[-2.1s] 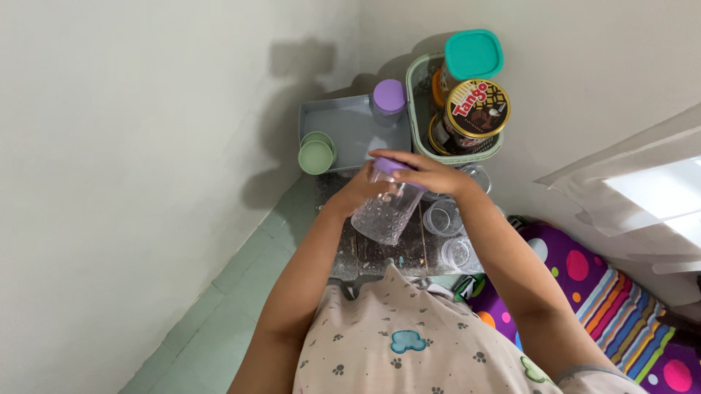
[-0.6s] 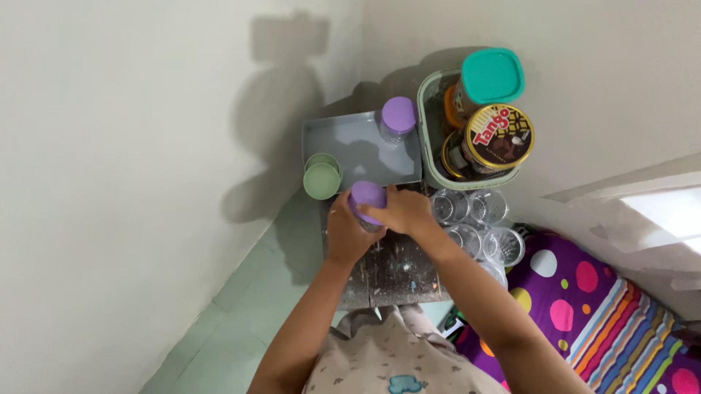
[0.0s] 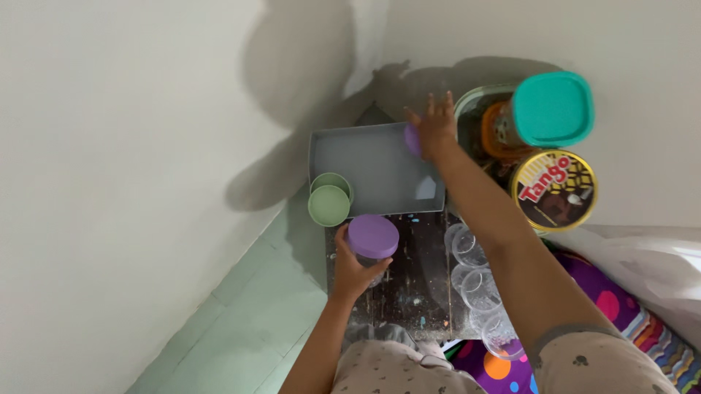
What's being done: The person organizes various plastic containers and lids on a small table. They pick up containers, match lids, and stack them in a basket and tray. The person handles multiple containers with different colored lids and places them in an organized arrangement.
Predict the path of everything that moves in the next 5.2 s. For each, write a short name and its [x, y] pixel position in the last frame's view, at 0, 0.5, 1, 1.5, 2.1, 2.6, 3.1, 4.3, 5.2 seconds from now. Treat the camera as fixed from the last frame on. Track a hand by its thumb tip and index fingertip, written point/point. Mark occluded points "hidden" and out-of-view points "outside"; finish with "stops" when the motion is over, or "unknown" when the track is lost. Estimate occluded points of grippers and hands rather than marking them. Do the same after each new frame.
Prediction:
clear plastic jar: [372, 266] [375, 263] [384, 208] [413, 136] [411, 140] [426, 130] stops
purple round lid: [372, 235] [373, 231] [376, 177] [422, 110] [420, 115] [437, 113] stops
green round lid: [329, 205] [329, 205] [329, 205] [329, 205] [329, 205] [329, 205] [317, 206] [481, 307] [548, 355]
left hand: [391, 261]/[348, 224] [390, 254]/[347, 221] [398, 204]/[342, 171] [433, 143]/[400, 92] [427, 150]/[395, 97] [398, 169]/[357, 127] [343, 228]/[296, 200] [486, 357]/[459, 294] [518, 359]/[492, 321]
right hand: [426, 157]/[409, 109] [422, 161]/[409, 114] [424, 110]/[423, 104] [444, 103]/[438, 99] [440, 109]/[440, 103] [452, 115]/[482, 85] [342, 199]/[350, 177] [512, 303]/[483, 287] [573, 351]/[540, 332]

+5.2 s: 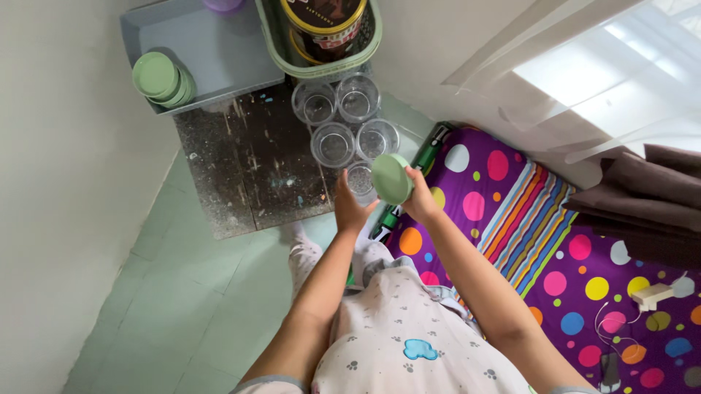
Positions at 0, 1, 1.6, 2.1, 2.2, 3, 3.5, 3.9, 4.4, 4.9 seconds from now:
green round lid: [391, 180] [268, 172] [220, 142] [213, 132] [219, 143] [208, 124] [202, 137] [217, 137] [195, 56] [199, 38]
clear plastic jar: [361, 182] [262, 185] [208, 172] [214, 160] [222, 192] [206, 170] [211, 183] [219, 179] [194, 82] [194, 51]
left hand: [379, 200]/[343, 169] [286, 206]/[243, 154] [233, 183]/[171, 135] [233, 176]/[190, 124] [221, 179]/[205, 130] [218, 167]/[166, 110] [218, 184]/[153, 103] [225, 175]/[189, 116] [198, 70]/[136, 37] [195, 40]/[142, 15]
right hand: [410, 168]/[389, 167] [262, 204]/[251, 148] [198, 161]/[222, 119] [182, 143]/[198, 107] [193, 158]/[203, 118] [180, 151]/[198, 109] [167, 167]/[144, 118] [189, 160]/[192, 107] [195, 43]/[211, 47] [189, 33]/[207, 27]

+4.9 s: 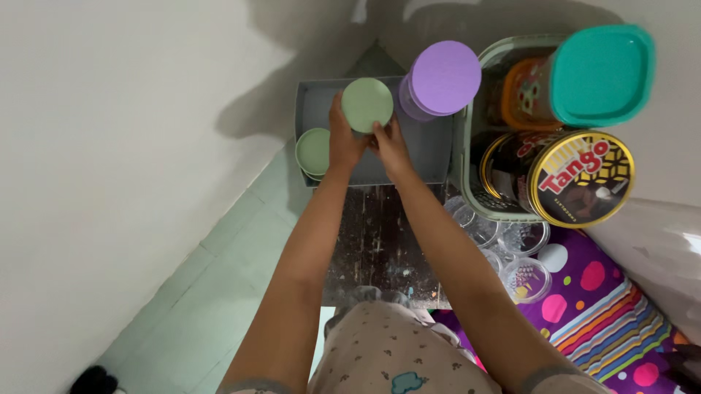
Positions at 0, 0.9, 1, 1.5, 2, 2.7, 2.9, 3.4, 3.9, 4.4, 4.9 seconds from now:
green round lid: [314, 151] [314, 151] [314, 151] [315, 149] [349, 177] [524, 306] [553, 320] [564, 341] [530, 363] [475, 364] [432, 319]
clear plastic jar: [490, 263] [490, 263] [490, 263] [490, 263] [490, 263] [490, 263] [486, 284] [483, 296] [478, 343] [439, 335] [414, 316]
left hand: [378, 130]/[340, 93] [349, 156]/[316, 130] [340, 173]/[309, 151] [332, 165]/[291, 139] [364, 203]/[323, 171] [477, 329]/[464, 274] [485, 324]/[477, 285] [496, 326]/[479, 295] [498, 389]/[466, 327] [460, 374]/[443, 316] [439, 361]/[415, 311]
right hand: [375, 121]/[387, 107] [374, 146]/[382, 139] [370, 159]/[378, 152] [330, 154]/[337, 135] [372, 177]/[365, 166] [560, 313]/[529, 286] [589, 326]/[555, 301] [602, 344]/[558, 320] [532, 390]/[526, 338] [475, 391]/[462, 339] [420, 349]/[430, 293]

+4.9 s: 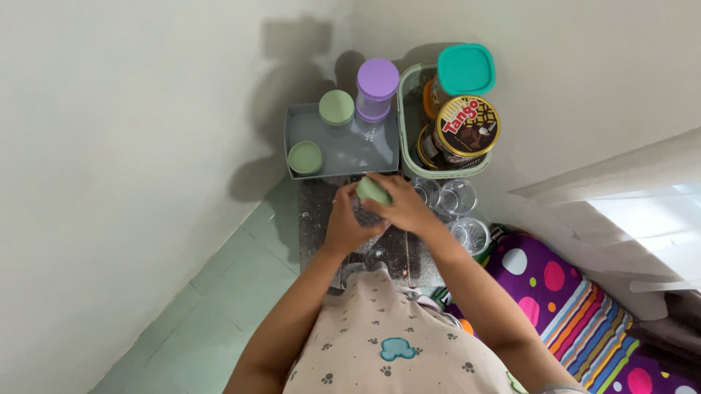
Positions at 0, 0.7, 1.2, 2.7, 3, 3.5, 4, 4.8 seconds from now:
green round lid: [373, 192] [359, 194] [359, 201] [326, 127] [303, 100] [298, 96] stops
clear plastic jar: [369, 217] [352, 226] [352, 235] [319, 151] [304, 127] hidden hidden hidden
green round lid: [306, 156] [306, 156] [306, 156] [306, 156] [306, 156] [306, 156] [306, 156] [315, 144]
left hand: [384, 224]/[360, 185] [368, 223]/[343, 184] [361, 230]/[346, 183] [337, 155]/[301, 117] [317, 122]/[285, 87] [305, 120]/[282, 91] [308, 128]/[279, 100] [325, 146]/[293, 117]
right hand: [365, 205]/[370, 176] [353, 203]/[360, 178] [363, 212]/[358, 173] [327, 155]/[322, 106] [309, 126]/[298, 76] [302, 120]/[285, 81] [302, 120]/[283, 82] [322, 135]/[325, 120]

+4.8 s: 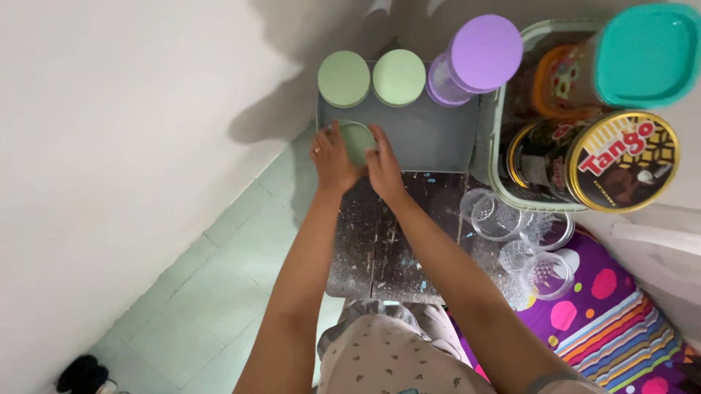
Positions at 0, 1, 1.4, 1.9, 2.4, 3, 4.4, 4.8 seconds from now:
green round lid: [355, 144] [589, 319] [552, 316] [572, 334] [524, 357] [461, 318] [451, 322] [430, 233]
clear plastic jar: [542, 274] [542, 274] [522, 302] [532, 327] [483, 362] [432, 323] [419, 323] [416, 261]
left hand: [370, 161]/[335, 120] [522, 339]/[505, 279] [513, 310]/[515, 274] [527, 344]/[524, 294] [490, 362]/[483, 289] [444, 316]/[433, 259] [427, 315]/[412, 237] [427, 245]/[388, 187]
right hand: [368, 149]/[375, 126] [555, 321]/[605, 293] [522, 321]/[568, 293] [536, 343]/[568, 302] [511, 348]/[499, 300] [454, 290]/[441, 259] [435, 306]/[421, 255] [430, 238]/[458, 190]

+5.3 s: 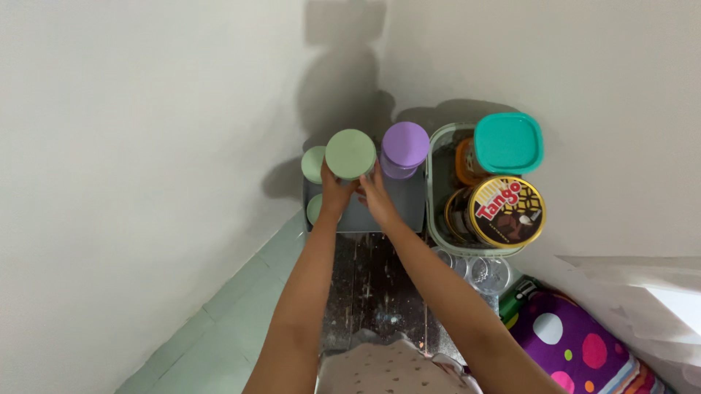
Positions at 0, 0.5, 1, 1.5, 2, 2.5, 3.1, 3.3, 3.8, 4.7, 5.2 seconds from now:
green round lid: [350, 153] [356, 137] [352, 135] [333, 134] stops
clear plastic jar: [353, 181] [358, 165] [354, 165] [338, 155] stops
green round lid: [317, 209] [317, 209] [317, 209] [317, 209] [310, 201] [361, 245] [461, 289] [465, 297] [461, 287] [384, 281] [355, 272]
clear plastic jar: [449, 264] [449, 264] [449, 264] [449, 264] [449, 264] [449, 264] [449, 264] [428, 260] [410, 294] [379, 303] [348, 299]
left hand: [362, 177]/[331, 150] [370, 164]/[334, 136] [366, 168]/[325, 141] [327, 214]/[299, 199] [322, 208]/[289, 185] [374, 265]/[342, 220] [427, 284]/[413, 234] [431, 282]/[417, 238] [414, 311]/[393, 262] [398, 300]/[359, 239] [339, 277]/[358, 255]
right hand: [361, 172]/[377, 159] [360, 170]/[381, 149] [355, 174]/[374, 151] [339, 201]/[348, 193] [322, 201]/[324, 195] [372, 224]/[358, 221] [482, 275]/[458, 262] [489, 284]/[460, 269] [460, 294]/[455, 253] [377, 276]/[370, 249] [370, 283]/[367, 244]

